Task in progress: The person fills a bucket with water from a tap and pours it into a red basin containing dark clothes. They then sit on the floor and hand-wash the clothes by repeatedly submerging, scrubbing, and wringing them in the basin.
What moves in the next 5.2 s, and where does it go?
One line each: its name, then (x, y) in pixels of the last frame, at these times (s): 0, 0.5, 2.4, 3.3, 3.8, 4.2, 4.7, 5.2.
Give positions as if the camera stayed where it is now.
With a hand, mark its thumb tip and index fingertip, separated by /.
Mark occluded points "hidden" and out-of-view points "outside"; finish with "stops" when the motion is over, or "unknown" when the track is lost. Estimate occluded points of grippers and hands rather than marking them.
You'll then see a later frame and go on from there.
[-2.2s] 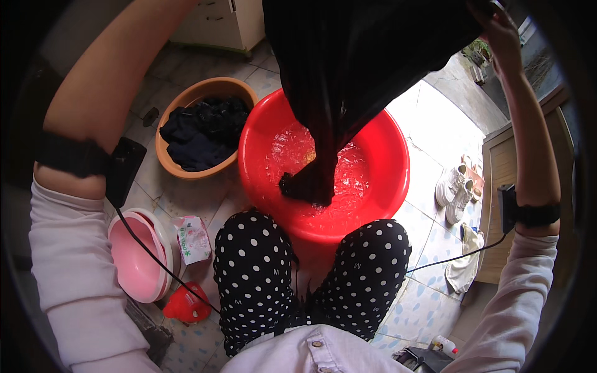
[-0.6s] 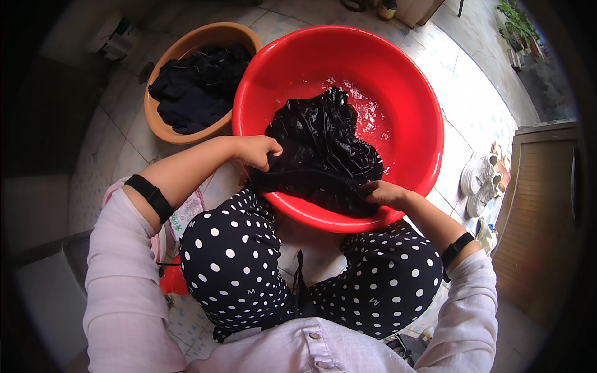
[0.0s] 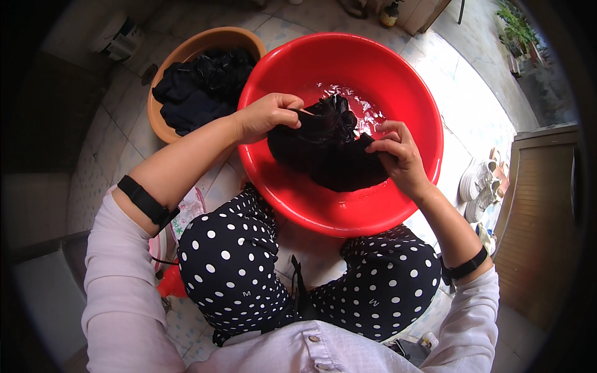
black wet garment: (328, 147) (333, 155) (495, 101) (330, 166) (333, 143) (348, 121) (335, 143) (335, 142)
left hand: (297, 125)/(279, 114) (344, 132)/(342, 89) (353, 65)/(367, 65) (288, 164)/(307, 146) (305, 133)/(316, 128) (310, 106)/(301, 83) (313, 124)/(299, 126) (308, 93)/(321, 95)
right hand: (381, 154)/(371, 147) (376, 115)/(362, 98) unknown

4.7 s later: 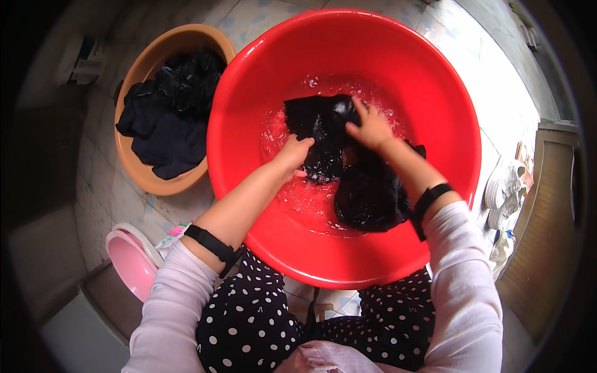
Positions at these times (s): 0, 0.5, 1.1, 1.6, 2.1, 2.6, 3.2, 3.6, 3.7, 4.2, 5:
black wet garment: (345, 159) (342, 182) (351, 166) (344, 161) (348, 148) (350, 151) (421, 69) (340, 88) (340, 91) (379, 75) (320, 37)
left hand: (314, 139)/(298, 137) (303, 107)/(321, 107) (305, 131)/(297, 131) (291, 107)/(306, 101) (300, 150)/(304, 143) (286, 159)/(289, 139) (357, 173)/(325, 97) (256, 87)/(276, 74) (269, 93)/(292, 82) (317, 82)/(363, 73) (184, 156)/(147, 126)
right hand: (351, 127)/(358, 96) (314, 137)/(309, 110) (354, 143)/(349, 122) (345, 115)/(346, 94) (357, 178)/(340, 168) (367, 211)/(361, 185) unknown

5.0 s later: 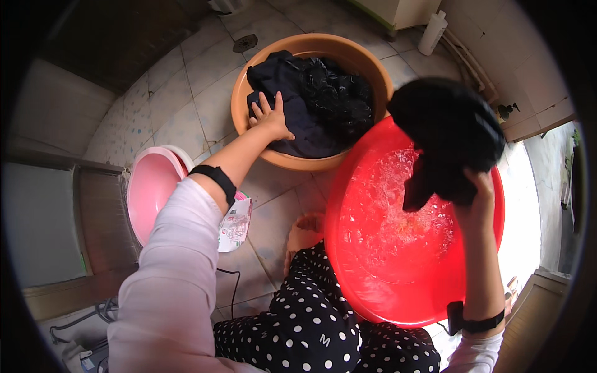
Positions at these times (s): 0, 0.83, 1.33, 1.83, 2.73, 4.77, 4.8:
black wet garment: (448, 135) (382, 97) (341, 80) stops
dark navy garment: (291, 112) (405, 119) (407, 195) (412, 186) (420, 241) (409, 205) (408, 208)
left hand: (291, 141)/(277, 92) (429, 154)/(447, 125) (394, 202)/(416, 178) (345, 171)/(337, 135) (386, 285)/(407, 291) (355, 210)/(375, 175) (354, 211)/(375, 176)
right hand: (473, 170)/(470, 144) (417, 203)/(427, 171) (502, 237)/(495, 228) unknown

